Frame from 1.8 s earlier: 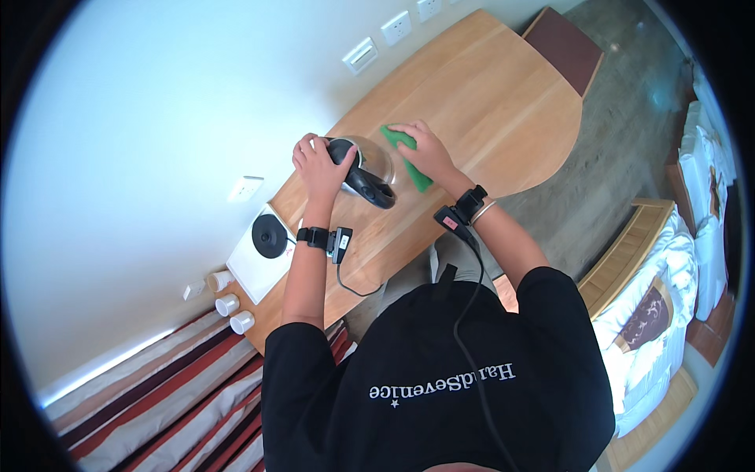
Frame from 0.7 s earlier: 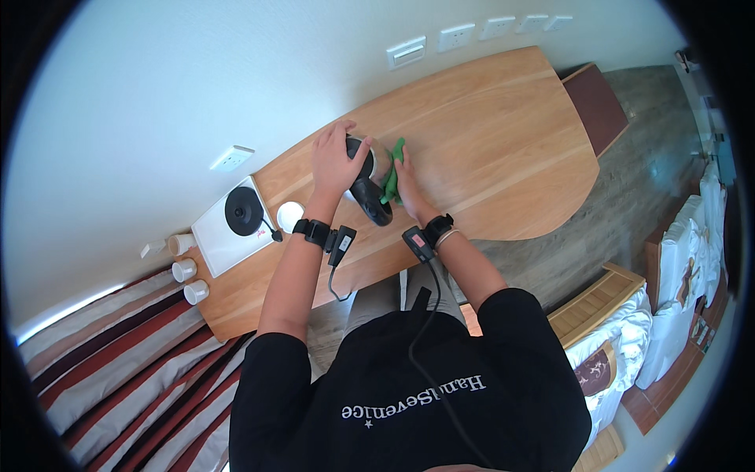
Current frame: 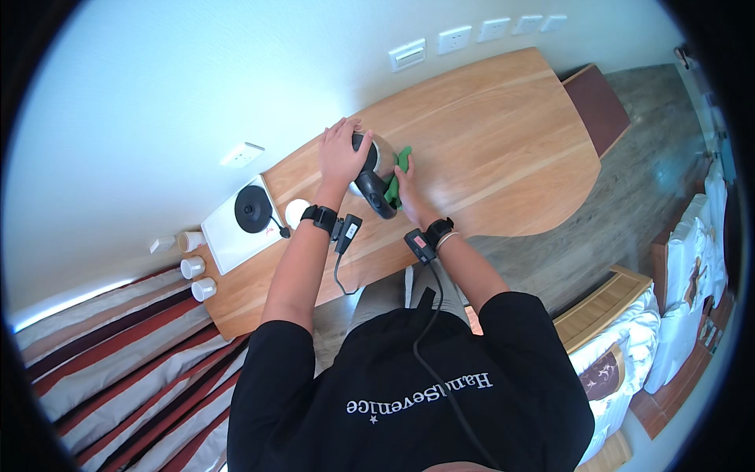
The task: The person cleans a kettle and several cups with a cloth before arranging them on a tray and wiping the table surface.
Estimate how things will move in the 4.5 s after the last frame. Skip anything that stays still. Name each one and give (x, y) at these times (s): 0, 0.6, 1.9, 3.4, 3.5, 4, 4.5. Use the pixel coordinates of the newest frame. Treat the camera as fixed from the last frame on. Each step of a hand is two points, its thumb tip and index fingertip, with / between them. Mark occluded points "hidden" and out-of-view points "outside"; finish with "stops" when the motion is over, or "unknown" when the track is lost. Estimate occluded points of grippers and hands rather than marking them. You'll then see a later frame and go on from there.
steel electric kettle: (373, 169) (390, 169) (400, 175) (361, 155) (371, 154) (405, 172) (401, 173)
green cleaning cloth: (398, 177) (426, 161) (437, 215) (456, 191) (452, 188) (457, 171) (445, 168)
left hand: (373, 132)/(361, 122) (378, 129)/(363, 128) (379, 131)/(365, 130) (400, 173)/(400, 169) (392, 175)/(398, 167) (393, 185)/(401, 172) (391, 187)/(399, 174)
right hand: (397, 169)/(411, 154) (433, 148)/(431, 127) (430, 217)/(438, 193) (447, 191)/(452, 166) (442, 190)/(446, 164) (450, 167)/(461, 145) (440, 183)/(435, 163)

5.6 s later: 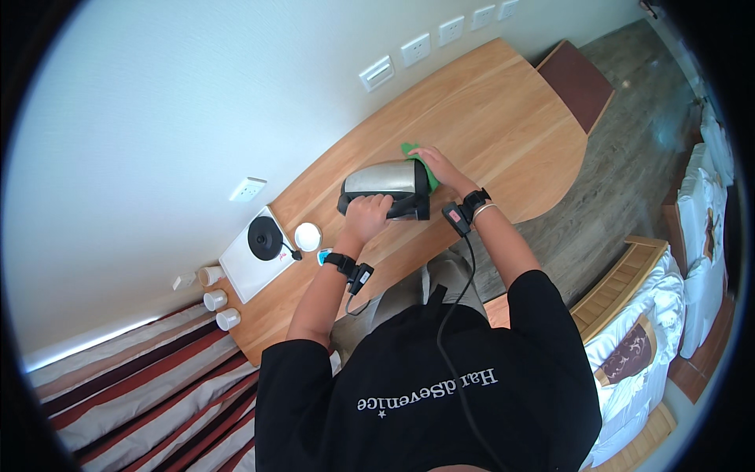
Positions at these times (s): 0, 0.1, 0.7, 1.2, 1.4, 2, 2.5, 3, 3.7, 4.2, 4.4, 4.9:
steel electric kettle: (386, 189) (385, 191) (381, 173) (377, 161) (375, 163) (380, 181) (368, 185) (368, 185) (362, 174) (370, 182) stops
green cleaning cloth: (425, 166) (425, 169) (430, 194) (416, 194) (418, 195) (407, 156) (349, 175) (387, 183) (340, 188) (407, 166) (400, 156) (397, 163)
left hand: (389, 213)/(386, 206) (387, 215)/(384, 210) (366, 206)/(362, 204) (370, 195)/(361, 189) (373, 193)/(365, 188) (359, 214)/(351, 209) (345, 219)/(338, 219) (339, 216)/(333, 214) (331, 213)/(326, 212) (337, 213)/(331, 213) stops
right hand: (421, 153)/(411, 153) (422, 152)/(411, 154) (424, 166)/(411, 166) (417, 162)/(414, 166) (420, 163)/(410, 175) (400, 157)/(411, 132) (358, 195)/(346, 169) (399, 202)/(382, 183) (350, 203)/(337, 188) (414, 179)/(406, 168) (409, 168)/(400, 156) (401, 174)/(382, 161)

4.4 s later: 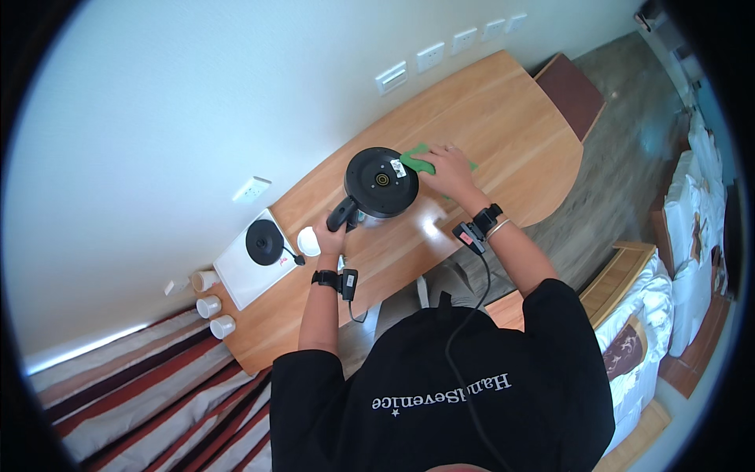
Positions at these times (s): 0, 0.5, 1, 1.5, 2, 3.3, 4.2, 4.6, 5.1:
steel electric kettle: (379, 185) (382, 186) (391, 186) (382, 182) (357, 197) (256, 276) (232, 287) (236, 261) (242, 247)
green cleaning cloth: (419, 159) (416, 166) (444, 172) (440, 188) (423, 207) (413, 211) stops
left hand: (346, 217)/(339, 215) (350, 219)/(342, 218) (355, 214)/(346, 212) (351, 214)/(344, 211) (322, 217)/(327, 229) (267, 301)/(269, 306) (275, 294)/(291, 302) (204, 268)/(215, 257) (206, 255)/(214, 241)
right hand: (426, 172)/(418, 159) (419, 177)/(400, 164) (446, 183)/(431, 173) (432, 182)/(425, 163) (417, 200)/(408, 182) (256, 272)/(256, 253) (243, 291)/(247, 288) (255, 266)/(256, 256) (264, 250)/(263, 243)

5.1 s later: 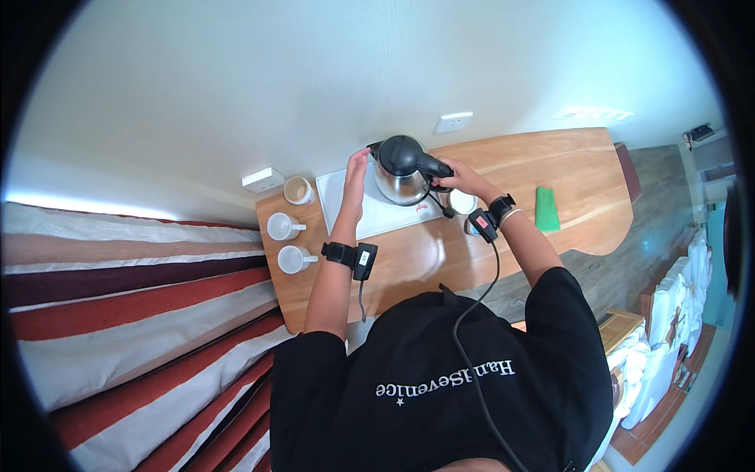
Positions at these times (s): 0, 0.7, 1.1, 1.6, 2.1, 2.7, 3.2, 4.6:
shallow round white dish: (462, 201) (462, 201) (462, 201) (462, 201) (462, 201) (462, 201) (462, 201) (471, 186)
left hand: (362, 156)/(367, 149) (376, 164)/(377, 153) (378, 168)/(375, 158) (379, 159)/(374, 160) (376, 157)/(372, 158) (376, 156)/(371, 154) (359, 157)/(360, 156) (479, 196)/(455, 174)
right hand: (437, 183)/(435, 176) (451, 189)/(447, 179) (450, 189)/(445, 178) (447, 191)/(445, 180) (445, 185)/(443, 176) (443, 181)/(441, 172) (435, 184)/(435, 163) (533, 201)/(537, 191)

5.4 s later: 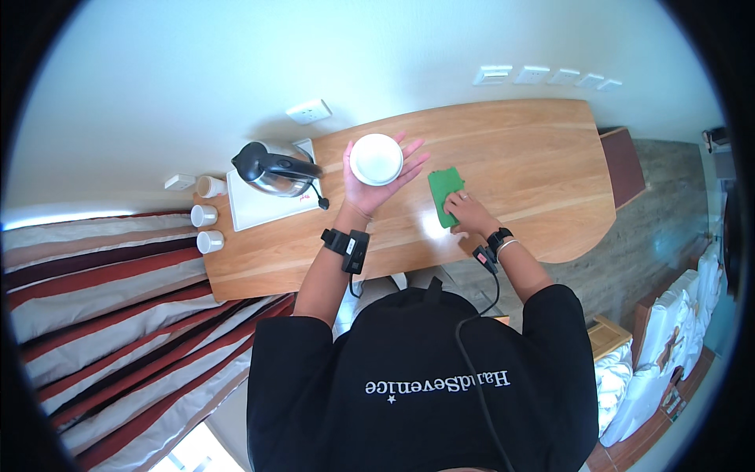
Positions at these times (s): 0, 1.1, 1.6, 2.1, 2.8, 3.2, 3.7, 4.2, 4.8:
green cleaning cloth: (446, 194) (394, 153) (372, 172) (383, 170) (380, 184) (285, 206) (207, 241) (177, 244) (177, 233)
shallow round white dish: (376, 159) (364, 158) (363, 160) (364, 157) (344, 156) (281, 181) (228, 215) (189, 219) (180, 210)
left hand: (350, 137)/(405, 134) (324, 140)/(370, 120) (336, 141)/(373, 123) (338, 136)/(372, 117) (312, 139)/(350, 113) (261, 155)/(296, 135) (219, 190)/(243, 170) (184, 201)/(197, 181) (178, 207)/(186, 181)
right hand: (455, 232)/(450, 214) (405, 134)/(396, 117) (382, 172)/(380, 158) (382, 148)/(385, 137) (385, 127)/(395, 111) (307, 164)/(306, 150) (247, 204)/(241, 199) (215, 212)/(207, 207) (209, 217)/(202, 212)

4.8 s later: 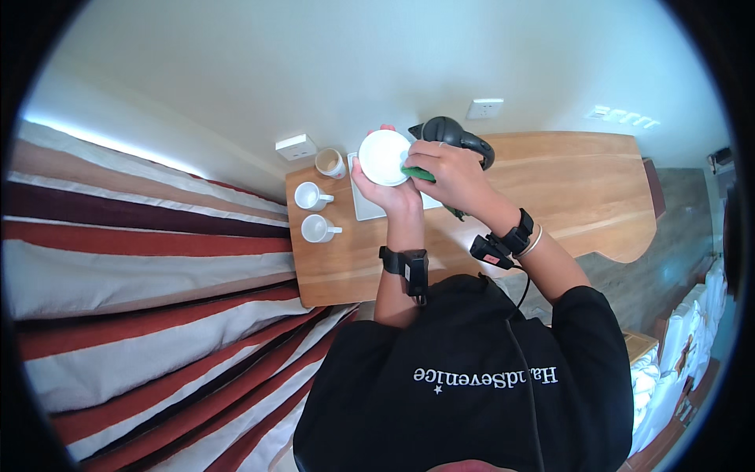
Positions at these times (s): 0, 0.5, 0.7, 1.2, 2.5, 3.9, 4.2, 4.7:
green cleaning cloth: (421, 176) (428, 182) (436, 184) (439, 147) (445, 162) (422, 180) (466, 184) (480, 177)
shallow round white dish: (385, 157) (393, 151) (403, 144) (409, 146) (409, 141) (415, 146) (410, 148) (395, 153)
left hand: (352, 160)/(370, 131) (359, 149)/(368, 117) (373, 137)/(380, 108) (380, 133)/(397, 107) (382, 126)/(397, 105) (383, 134)/(403, 119) (374, 135)/(395, 115) (355, 139)/(369, 123)
right hand: (419, 178)/(412, 169) (418, 184)/(415, 174) (415, 175)/(414, 166) (428, 135)/(431, 131) (425, 125)/(431, 118) (418, 181)/(417, 174) (446, 166)/(446, 157) (461, 149)/(459, 130)

